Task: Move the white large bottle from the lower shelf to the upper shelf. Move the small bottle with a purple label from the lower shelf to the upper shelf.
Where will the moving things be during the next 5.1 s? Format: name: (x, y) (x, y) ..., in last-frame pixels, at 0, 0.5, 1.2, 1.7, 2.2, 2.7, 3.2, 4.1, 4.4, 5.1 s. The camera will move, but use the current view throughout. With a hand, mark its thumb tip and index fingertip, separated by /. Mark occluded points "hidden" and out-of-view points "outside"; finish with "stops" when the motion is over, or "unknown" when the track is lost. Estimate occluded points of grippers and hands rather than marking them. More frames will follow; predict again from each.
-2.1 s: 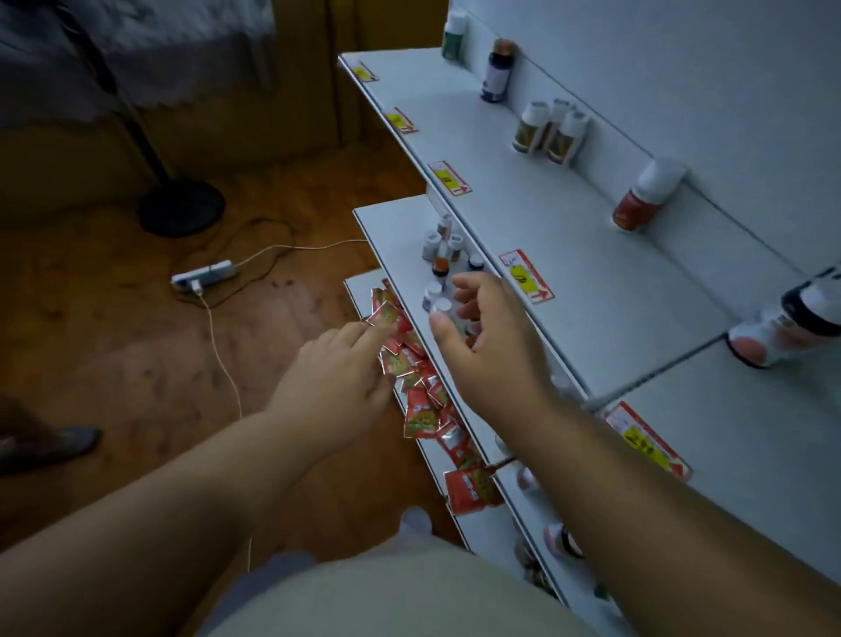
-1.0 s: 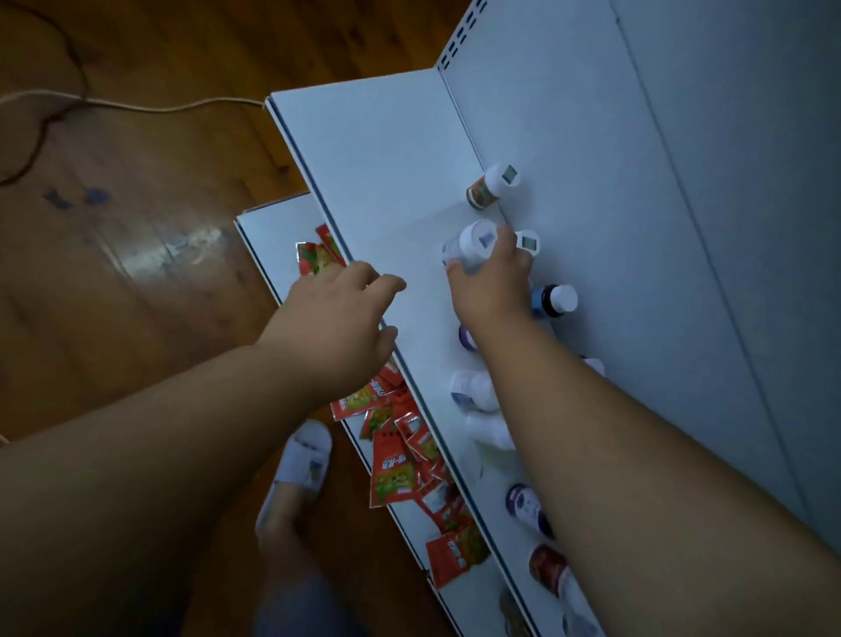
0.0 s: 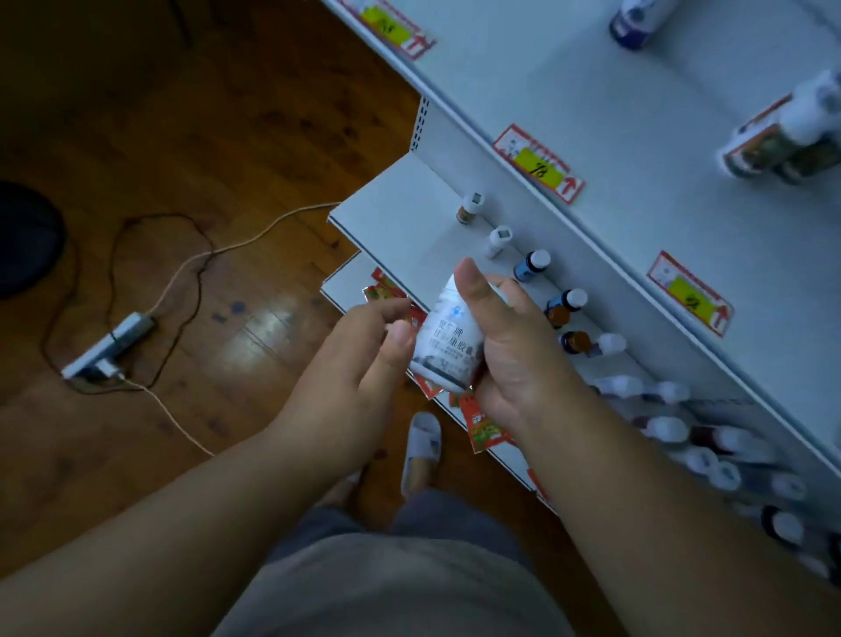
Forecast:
large white bottle: (451, 335) outside outside outside outside outside hidden hidden hidden hidden
left hand: (399, 329)/(415, 305) outside unknown
right hand: (452, 268)/(448, 279) outside unknown

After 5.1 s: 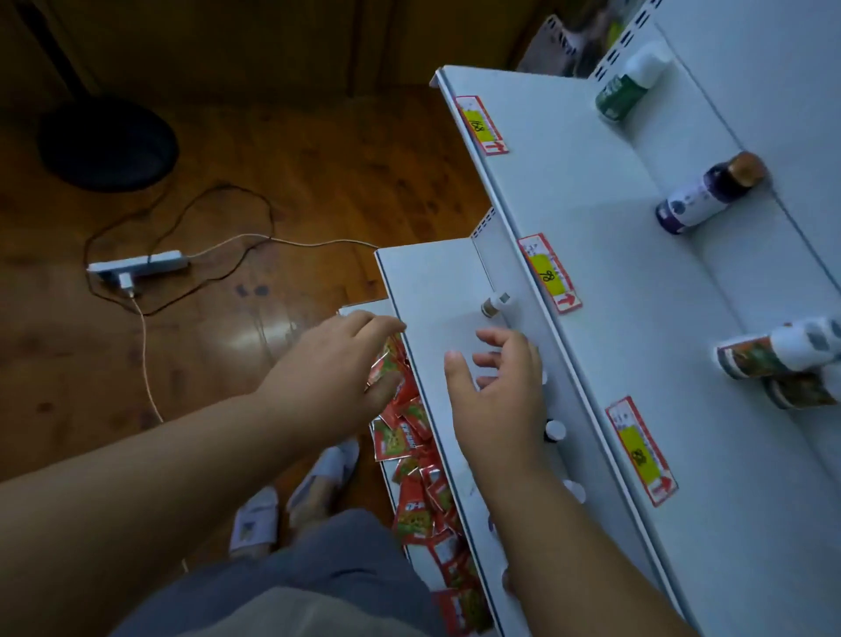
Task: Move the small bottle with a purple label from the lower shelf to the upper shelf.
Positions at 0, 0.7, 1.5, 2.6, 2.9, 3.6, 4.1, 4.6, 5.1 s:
small white bottle with orange and green label: (495, 303) (495, 300) (395, 276) outside (833, 532) (779, 406) (790, 397) (800, 397) (800, 397)
left hand: (407, 357)/(408, 306) (416, 308)/(418, 287) (358, 244)/(364, 245) outside/(822, 630) outside/(799, 462) (752, 376)/(837, 337) (745, 373)/(834, 343) (585, 372)/(635, 337) (428, 298)/(463, 287)
right hand: (454, 337)/(476, 321) (474, 294)/(500, 285) (394, 239)/(403, 248) outside outside (778, 391)/(819, 401) (779, 390)/outside (724, 388)/(753, 391) (467, 287)/(497, 295)

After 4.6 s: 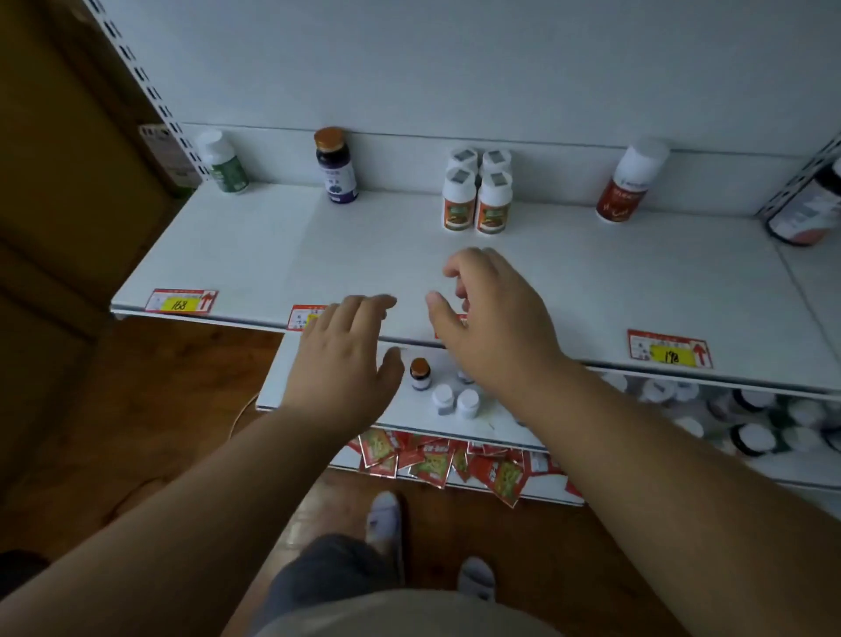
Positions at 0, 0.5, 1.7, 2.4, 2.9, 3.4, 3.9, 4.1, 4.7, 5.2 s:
small white bottle with orange and green label: (383, 337) (383, 337) (371, 356) (266, 461) (494, 415) (469, 257) (457, 225) (456, 222) stops
left hand: (392, 354)/(386, 308) (296, 421)/(303, 386) (349, 380)/(343, 363) (188, 493)/(237, 411) (411, 417)/(429, 349) (422, 277)/(421, 248) (459, 262)/(444, 219) (459, 261)/(442, 219) (413, 318)/(394, 264) (340, 414)/(355, 363)
right hand: (429, 294)/(443, 272) (294, 400)/(316, 375) (356, 353)/(373, 347) (253, 398)/(279, 430) (527, 324)/(491, 356) (458, 206)/(466, 220) (432, 217)/(456, 198) (436, 216)/(462, 197) (428, 287)/(451, 253) (361, 400)/(383, 376)

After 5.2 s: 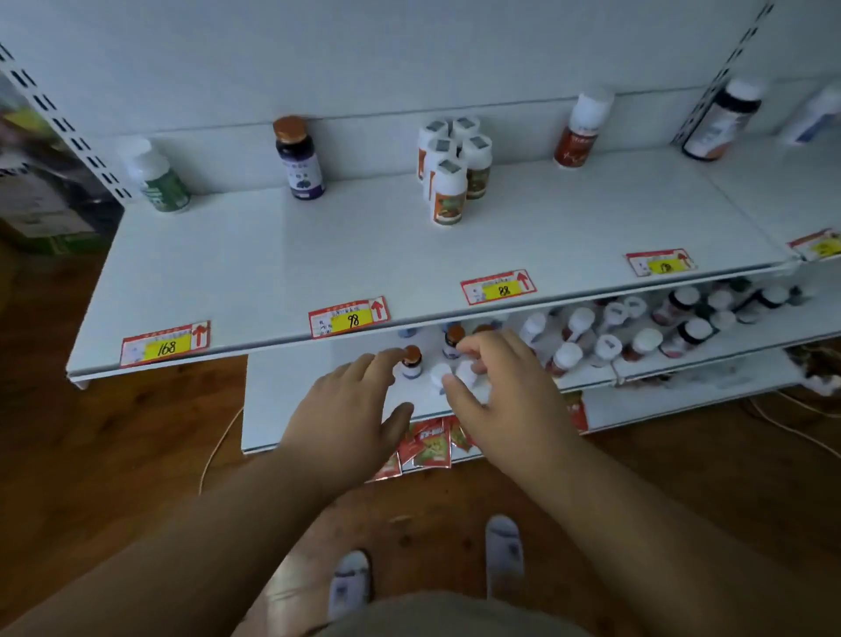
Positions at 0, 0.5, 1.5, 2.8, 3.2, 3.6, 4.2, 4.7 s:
dark bottle with purple label and copper cap: (411, 361) (411, 361) (384, 395) (334, 199) (346, 178) (348, 183) (341, 156) (339, 158)
left hand: (413, 403)/(407, 347) (394, 407)/(385, 376) (376, 424)/(353, 403) (294, 222)/(290, 212) (312, 196)/(289, 150) (289, 185)/(286, 119) (280, 174)/(291, 114) (268, 173)/(281, 109)
right hand: (440, 379)/(449, 349) (407, 387)/(415, 363) (369, 394)/(393, 370) (291, 154)/(320, 172) (301, 163)/(344, 150) (325, 197)/(344, 158) (329, 177)/(346, 139) (331, 190)/(360, 150)

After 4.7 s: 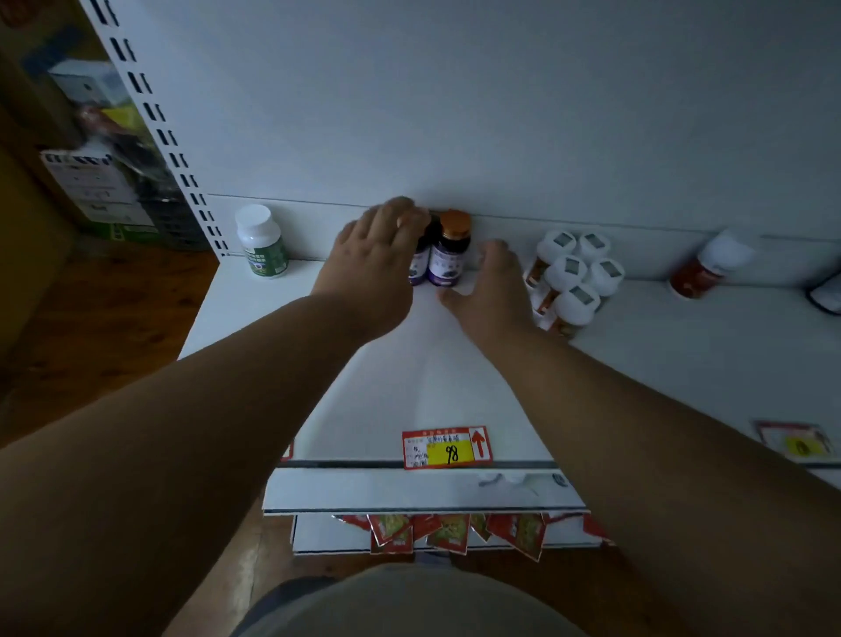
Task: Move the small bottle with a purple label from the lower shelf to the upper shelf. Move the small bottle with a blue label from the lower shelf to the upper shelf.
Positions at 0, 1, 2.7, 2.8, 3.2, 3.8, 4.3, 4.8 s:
left hand: (388, 276)/(416, 213) (496, 613)/(508, 548) outside outside outside outside outside outside
right hand: (439, 291)/(476, 255) (552, 612)/(567, 573) outside outside outside outside outside outside

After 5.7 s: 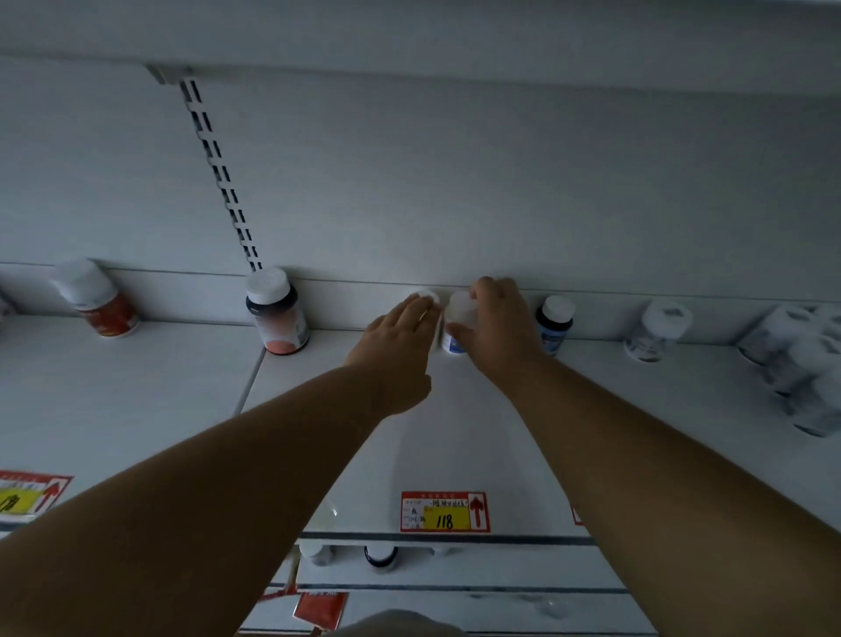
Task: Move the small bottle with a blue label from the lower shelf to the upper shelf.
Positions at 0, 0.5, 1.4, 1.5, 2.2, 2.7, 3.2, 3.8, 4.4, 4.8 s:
small white bottle with blue label: (81, 537) (81, 537) (81, 537) (81, 537) (88, 535) outside outside outside (467, 407) (421, 352)
left hand: (431, 371)/(436, 296) (352, 486)/(333, 423) outside outside outside outside outside outside (429, 448)/(420, 399) (433, 387)/(405, 358)
right hand: (454, 331)/(475, 306) (356, 413)/(372, 389) outside outside (74, 544)/(79, 512) outside outside outside (448, 368)/(477, 370) (399, 349)/(424, 330)

